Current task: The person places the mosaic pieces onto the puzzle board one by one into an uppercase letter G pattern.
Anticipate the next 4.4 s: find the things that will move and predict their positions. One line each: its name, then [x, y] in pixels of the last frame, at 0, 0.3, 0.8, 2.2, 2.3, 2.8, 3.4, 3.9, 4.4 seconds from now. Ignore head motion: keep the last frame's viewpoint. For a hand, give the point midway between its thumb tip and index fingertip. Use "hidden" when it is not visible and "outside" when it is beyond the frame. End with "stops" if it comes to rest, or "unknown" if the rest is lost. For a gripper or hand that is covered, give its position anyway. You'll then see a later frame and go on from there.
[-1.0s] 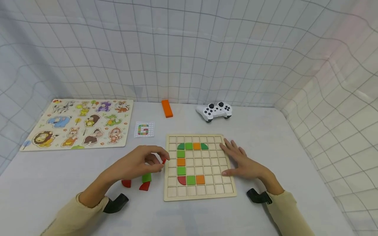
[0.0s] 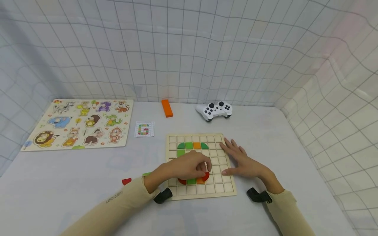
light green square mosaic piece: [146, 175] [146, 175] [146, 175] [146, 175] [146, 175] [146, 175] [146, 177] [149, 173] [184, 167]
left hand: [201, 172] [204, 173] [206, 177] [195, 175] [190, 173] [149, 174] [144, 179] [148, 172] [182, 163]

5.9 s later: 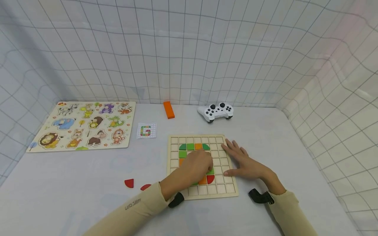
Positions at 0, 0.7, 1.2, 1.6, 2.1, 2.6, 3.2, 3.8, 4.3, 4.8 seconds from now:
red quarter-circle mosaic piece: [145, 187] [145, 187] [145, 187] [146, 187] [149, 181] [171, 162] [202, 157] [209, 162] stops
left hand: [204, 169] [172, 181] [145, 187] [145, 190] [150, 182] [168, 165] [197, 158] [202, 162] [201, 162] [199, 160]

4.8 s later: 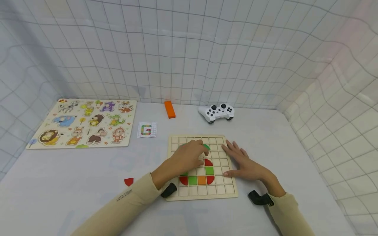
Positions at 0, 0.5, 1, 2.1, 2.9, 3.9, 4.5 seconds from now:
red quarter-circle mosaic piece: [129, 182] [129, 182] [129, 182] [131, 172] [183, 160] [201, 161] hidden
left hand: [199, 160] [165, 163] [130, 181] [130, 176] [178, 160] [194, 163] unknown

